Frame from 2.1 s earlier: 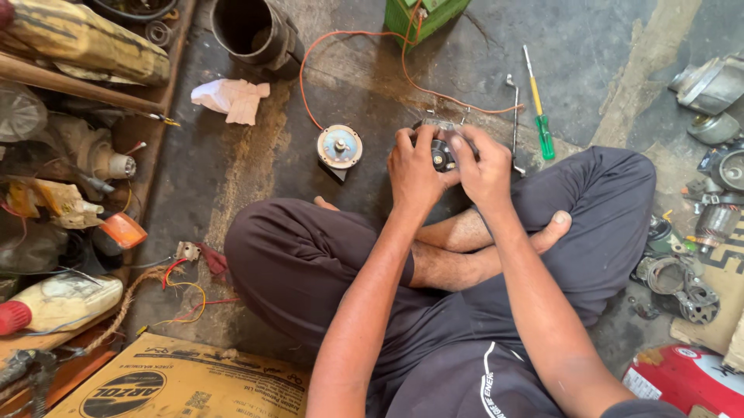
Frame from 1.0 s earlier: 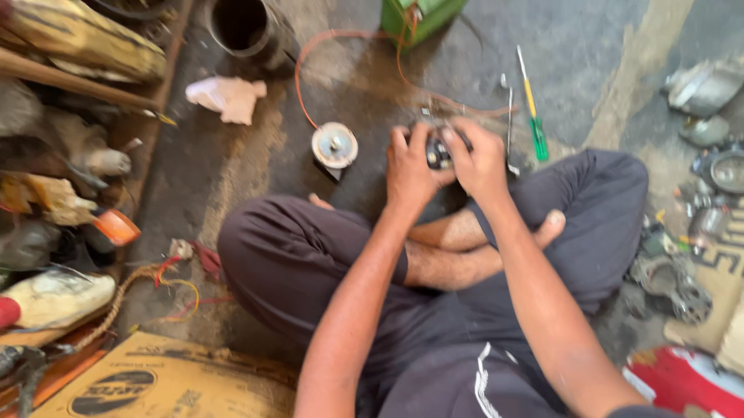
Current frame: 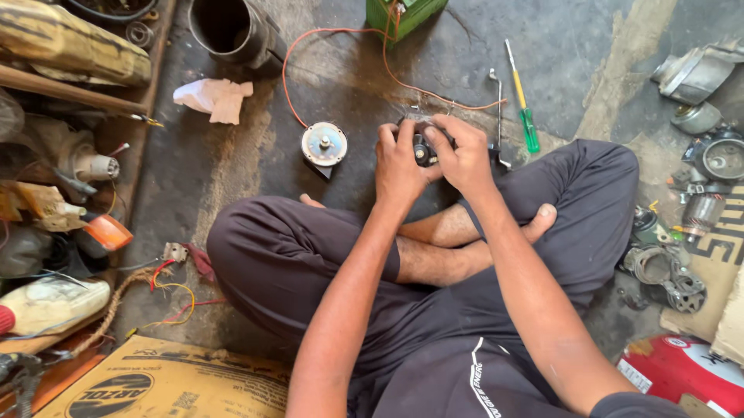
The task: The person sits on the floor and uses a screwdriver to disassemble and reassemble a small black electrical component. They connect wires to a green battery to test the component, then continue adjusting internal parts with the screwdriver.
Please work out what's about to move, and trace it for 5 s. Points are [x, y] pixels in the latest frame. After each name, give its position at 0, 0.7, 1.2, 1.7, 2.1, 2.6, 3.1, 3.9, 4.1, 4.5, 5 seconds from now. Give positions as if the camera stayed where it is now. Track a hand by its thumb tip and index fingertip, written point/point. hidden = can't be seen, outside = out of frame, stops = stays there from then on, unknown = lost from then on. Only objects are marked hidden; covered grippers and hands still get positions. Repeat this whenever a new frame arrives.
small reddish-brown sandpaper strip: [425, 127] [425, 129] [434, 132] stops
right hand: [438, 138]/[441, 127] [437, 139]/[440, 127] [438, 134]/[440, 122] [439, 139]/[440, 126] [442, 137]/[444, 127] [442, 134]/[444, 123] [440, 134]/[441, 124] [461, 130]/[460, 126] [461, 131]/[457, 128] [441, 133]/[443, 129] [441, 133]/[440, 126]

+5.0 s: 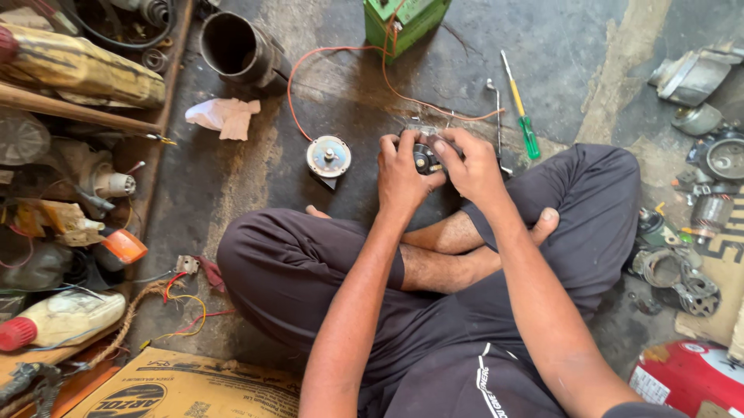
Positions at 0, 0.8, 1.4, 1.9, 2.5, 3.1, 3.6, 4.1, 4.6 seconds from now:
small reddish-brown sandpaper strip: [432, 139] [442, 148] [444, 147] [445, 138] [445, 138] [442, 142] [440, 156] [441, 141] [442, 152]
left hand: [439, 172]/[418, 135] [441, 175]/[406, 143] stops
right hand: [436, 140]/[435, 133] [444, 151]/[447, 152] [445, 150]/[448, 148] [447, 151]/[451, 147] [448, 150]/[450, 146] [444, 152]/[447, 148] stops

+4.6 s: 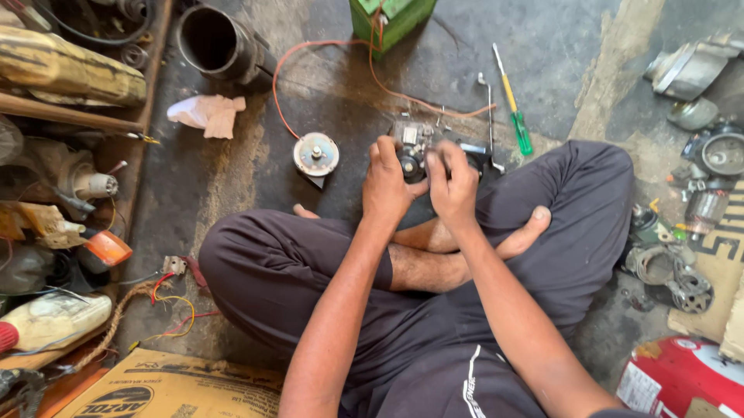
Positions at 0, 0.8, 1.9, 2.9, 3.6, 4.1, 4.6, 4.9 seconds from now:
black round horn housing: [412, 164] [414, 161] [410, 163] [411, 158] [357, 144] [340, 159] [407, 143] [411, 139]
small reddish-brown sandpaper strip: [434, 150] [437, 143] [430, 141] [428, 141] [493, 126] [495, 135] stops
left hand: [432, 174]/[397, 143] [431, 174]/[396, 143] [430, 178]/[397, 145] [430, 174]/[396, 141] [322, 128]/[367, 124] [290, 136]/[348, 142] [428, 158]/[400, 116] [427, 147]/[406, 122]
right hand: [432, 151]/[437, 147] [437, 147]/[439, 142] [434, 151]/[436, 143] [431, 151]/[433, 141] [482, 151]/[491, 127] [359, 218]/[357, 192] [307, 185]/[290, 143] [305, 189]/[290, 144]

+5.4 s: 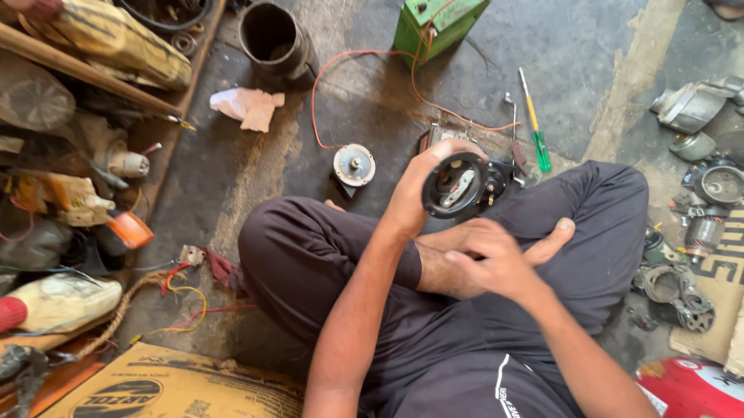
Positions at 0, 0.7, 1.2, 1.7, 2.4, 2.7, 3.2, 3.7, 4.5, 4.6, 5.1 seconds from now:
black round horn housing: [455, 186] [468, 210] [465, 197] [463, 189] [484, 207] [486, 214] [481, 209] [469, 198] [495, 230] [487, 230] [465, 208]
left hand: [443, 147]/[476, 156] [474, 178]/[491, 192] [465, 166]/[485, 178] [447, 156]/[484, 166] [486, 178]/[505, 186] [499, 196]/[505, 194] [480, 189]/[491, 191] [469, 173]/[483, 175] [521, 207]/[521, 212] [502, 179]/[501, 214] [425, 150]/[462, 173]
right hand: [449, 257]/[460, 253] [472, 270]/[483, 267] [426, 294]/[434, 272] [449, 347]/[452, 335] [434, 291]/[444, 277] [428, 273]/[442, 270] [420, 303]/[449, 304] [626, 220]/[586, 256] [610, 223]/[571, 265] [595, 240]/[555, 268] [545, 238]/[542, 222]

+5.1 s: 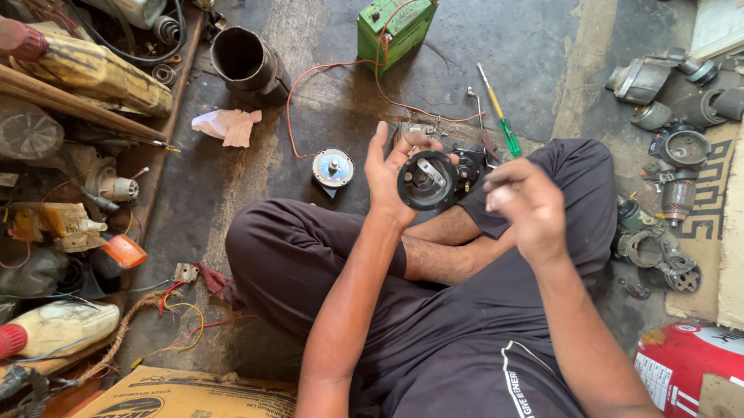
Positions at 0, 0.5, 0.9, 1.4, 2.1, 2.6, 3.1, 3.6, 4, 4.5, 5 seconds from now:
black round horn housing: [427, 181] [428, 185] [432, 187] [427, 187] [437, 201] [435, 190] [436, 191] [438, 196] [435, 196] [439, 189] [452, 201]
left hand: [381, 133]/[417, 148] [413, 133]/[424, 148] [411, 141]/[421, 148] [399, 138]/[413, 147] [447, 158]/[446, 167] [433, 151]/[435, 154] [421, 142]/[436, 149] [427, 142]/[446, 154] [424, 140]/[442, 153] [422, 144]/[434, 148] [438, 162]/[452, 155]
right hand: [498, 193]/[493, 180] [447, 226]/[436, 189] [421, 254]/[414, 203] [461, 217]/[453, 193] [468, 234]/[452, 212] [453, 233]/[443, 212] [462, 233]/[456, 208] [441, 244]/[423, 197] [465, 226]/[451, 210] [451, 229]/[451, 170] [476, 211]/[478, 193]

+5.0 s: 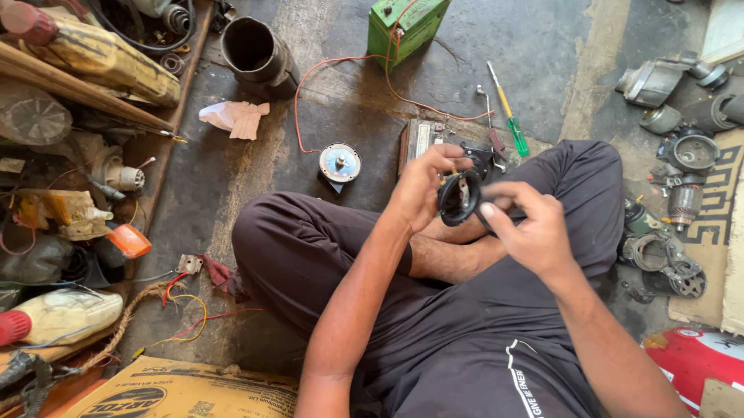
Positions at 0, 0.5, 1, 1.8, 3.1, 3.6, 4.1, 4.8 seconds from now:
black round horn housing: [459, 197] [452, 207] [456, 211] [397, 159] [317, 132] [417, 138] [427, 142] [448, 160]
silver round diaphragm disc: [339, 163] [339, 163] [339, 163] [339, 163] [367, 156] [461, 127] [444, 140] [468, 159]
left hand: [447, 158]/[461, 151] [456, 178]/[469, 167] [464, 179]/[479, 179] [384, 125]/[397, 114] [274, 131]/[287, 109] [402, 123]/[403, 110] [414, 132]/[419, 119] [434, 164]/[442, 121]
right hand: [485, 207]/[488, 190] [464, 270]/[480, 261] [496, 269]/[498, 257] [494, 196]/[482, 198] [386, 152]/[391, 149] [471, 128]/[492, 110] [437, 164]/[449, 121] [439, 191]/[466, 113]

